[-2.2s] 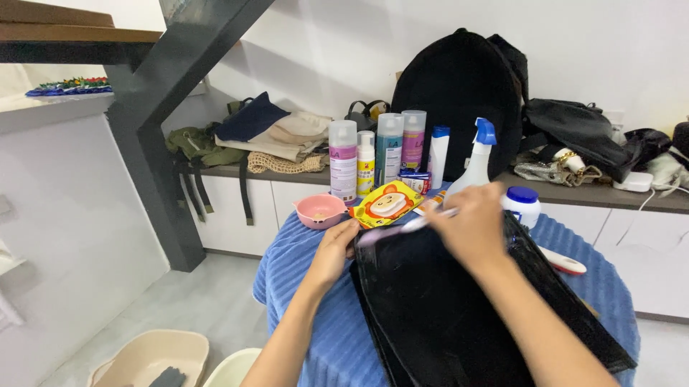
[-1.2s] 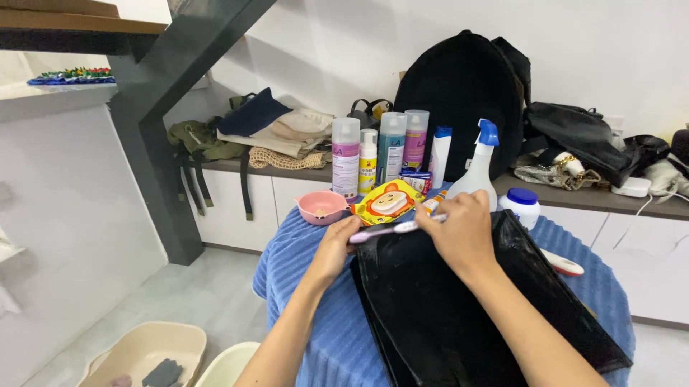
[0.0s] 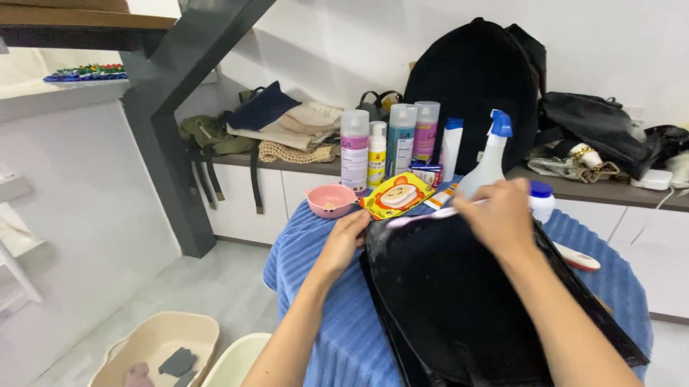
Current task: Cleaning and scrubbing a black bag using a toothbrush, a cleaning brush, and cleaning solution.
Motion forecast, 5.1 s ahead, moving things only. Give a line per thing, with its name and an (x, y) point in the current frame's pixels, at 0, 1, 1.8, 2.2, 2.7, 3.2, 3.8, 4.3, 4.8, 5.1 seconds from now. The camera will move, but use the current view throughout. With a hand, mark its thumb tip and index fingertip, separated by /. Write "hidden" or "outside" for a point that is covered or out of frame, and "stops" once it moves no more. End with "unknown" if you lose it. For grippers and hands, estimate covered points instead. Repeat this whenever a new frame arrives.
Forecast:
pink and white toothbrush: (441, 213) (435, 218) (416, 253) (440, 216) (432, 258) (431, 227) (451, 206) (432, 240) (439, 228) (425, 234)
left hand: (369, 211)/(376, 222) (365, 210)/(368, 232) (368, 209)/(369, 234) (363, 210)/(369, 233) (364, 209)/(367, 234) (364, 207)/(367, 234) (349, 204)/(350, 234) (386, 231)/(381, 250) (384, 228)/(397, 238) (383, 229)/(393, 237)
right hand: (451, 195)/(472, 208) (443, 201)/(465, 212) (419, 230)/(438, 235) (452, 197)/(476, 213) (433, 236)/(458, 251) (436, 208)/(461, 237) (470, 185)/(481, 209) (442, 208)/(454, 222) (462, 199)/(468, 213) (445, 203)/(450, 216)

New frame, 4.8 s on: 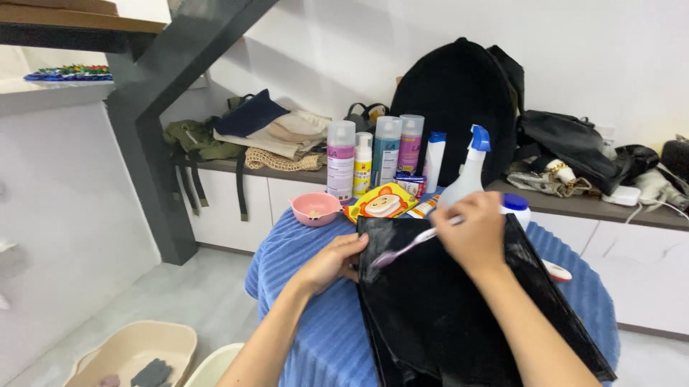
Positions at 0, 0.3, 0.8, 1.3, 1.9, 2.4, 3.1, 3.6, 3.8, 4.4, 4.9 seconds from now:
pink and white toothbrush: (422, 236) (409, 243) (422, 234) (408, 248) (407, 249) (426, 235) (413, 250) (427, 248) (453, 224) (438, 233) (459, 222)
left hand: (369, 236)/(381, 246) (368, 237)/(378, 245) (367, 233)/(379, 245) (367, 238)/(376, 251) (367, 233)/(375, 248) (366, 232)/(376, 248) (368, 236)/(376, 252) (359, 218)/(370, 241) (359, 228)/(371, 231) (361, 228)/(371, 220) (359, 228)/(372, 225)
right hand: (445, 209)/(450, 222) (428, 213)/(433, 225) (444, 208)/(448, 224) (429, 216)/(431, 229) (424, 218)/(430, 232) (441, 207)/(449, 224) (430, 218)/(435, 233) (437, 215)/(447, 236) (482, 206)/(485, 216) (463, 214)/(459, 222) (487, 204)/(486, 225)

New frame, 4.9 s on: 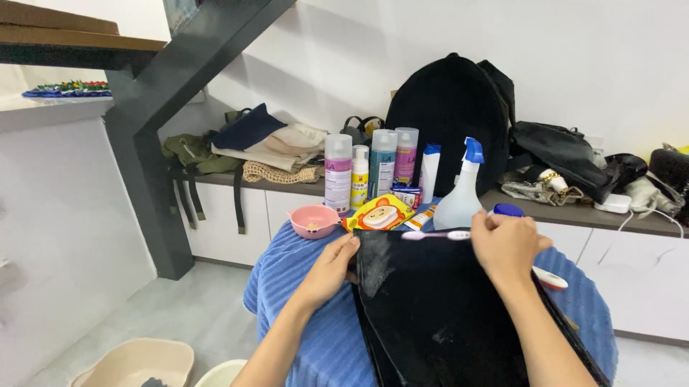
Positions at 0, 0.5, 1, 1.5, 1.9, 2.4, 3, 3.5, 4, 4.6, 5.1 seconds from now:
pink and white toothbrush: (454, 234) (447, 229) (407, 290) (411, 244) (392, 318) (383, 312) (393, 266) (383, 276) (386, 259) (387, 271) (395, 255)
black mesh tote bag: (458, 312) (459, 312) (460, 314) (423, 301) (420, 299) (424, 295) (422, 295) (419, 296) (418, 298) (417, 295) (413, 299)
left hand: (357, 241)/(370, 239) (357, 242)/(368, 238) (360, 244)/(372, 241) (331, 223)/(345, 226) (335, 228)/(347, 234) (334, 228)/(348, 226) (329, 228)/(344, 230) (327, 225)/(343, 220) stops
right hand: (480, 216)/(480, 237) (474, 209)/(474, 236) (417, 257)/(434, 280) (416, 229)/(436, 260) (404, 314)/(415, 315) (393, 310)/(410, 308) (407, 269)/(421, 266) (396, 276)/(404, 274) (402, 262)/(407, 260) (402, 276)/(406, 273) (410, 262)/(419, 255)

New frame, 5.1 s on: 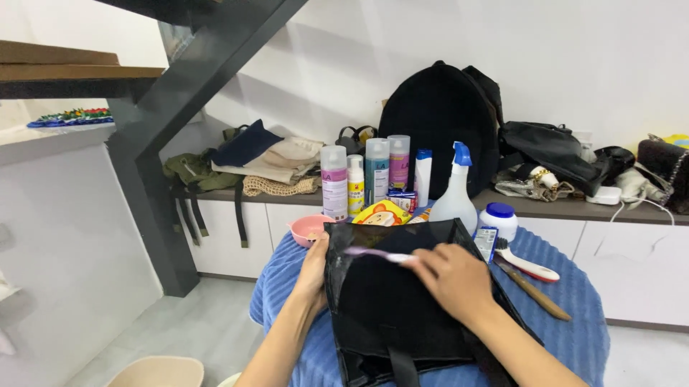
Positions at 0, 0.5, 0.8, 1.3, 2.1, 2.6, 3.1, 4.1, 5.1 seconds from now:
pink and white toothbrush: (395, 257) (419, 226) (384, 248) (382, 254) (416, 247) (378, 258) (394, 255) (405, 253) (412, 261)
left hand: (329, 233)/(345, 228) (314, 235)/(324, 238) (321, 238)/(332, 223) (329, 242)/(335, 232) (330, 243)/(333, 236) (328, 242)/(331, 234) (326, 243)/(329, 237) stops
right hand: (409, 263)/(417, 256) (439, 249)/(428, 227) (402, 271)/(395, 243) (404, 276)/(389, 262) (426, 269)/(422, 259) (398, 281)/(388, 262) (411, 274)/(401, 258) (425, 274)/(419, 265) (427, 279)/(417, 269)

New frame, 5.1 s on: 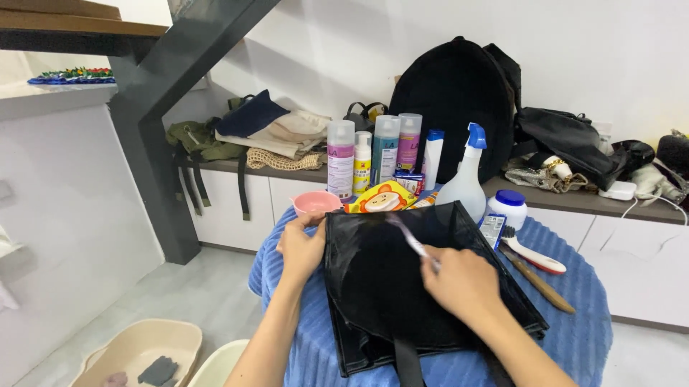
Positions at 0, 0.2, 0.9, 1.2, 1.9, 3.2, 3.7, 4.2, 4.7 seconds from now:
pink and white toothbrush: (413, 243) (405, 232) (419, 236) (389, 243) (387, 243) (394, 248) (383, 265) (398, 257) (421, 242)
right hand: (428, 261)/(418, 251) (419, 252)/(411, 232) (427, 254)/(427, 247) (407, 263)/(399, 250) (408, 264)/(400, 249) (413, 266)/(409, 260) (405, 283)/(391, 268) (414, 272)/(402, 257) (435, 260)/(429, 246)

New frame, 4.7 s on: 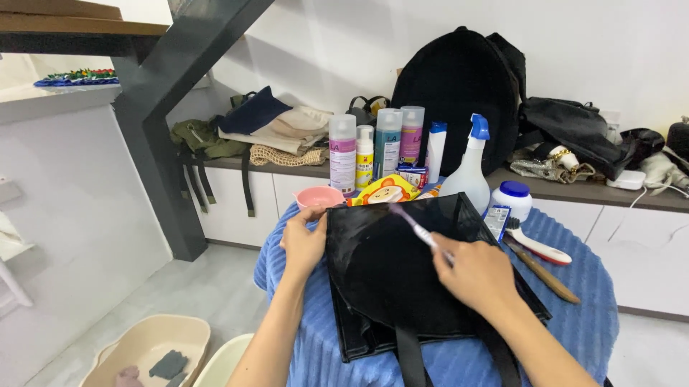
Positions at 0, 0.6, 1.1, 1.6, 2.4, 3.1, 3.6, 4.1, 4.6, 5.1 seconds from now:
pink and white toothbrush: (423, 234) (387, 254) (382, 268) (390, 268) (406, 240) (418, 237) (379, 229) (398, 246) (386, 290) (384, 276)
black mesh tote bag: (421, 273) (421, 271) (420, 269) (423, 269) (420, 267) (417, 269) (414, 267) (414, 265) (410, 262) (406, 264)
left hand: (328, 213)/(330, 211) (327, 214)/(327, 208) (325, 215)/(326, 209) (327, 218)/(329, 211) (324, 208)/(325, 221) (331, 216)/(344, 206) (327, 213)/(342, 205) (329, 210)/(343, 205) (323, 210)/(323, 204) (322, 210)/(332, 200)
right hand: (437, 252)/(431, 238) (408, 273)/(394, 261) (404, 282)/(394, 272) (406, 279)/(396, 266) (422, 258)/(413, 239) (429, 251)/(425, 246) (396, 240)/(385, 231) (417, 253)/(397, 243) (409, 292)/(386, 288) (402, 280)/(385, 274)

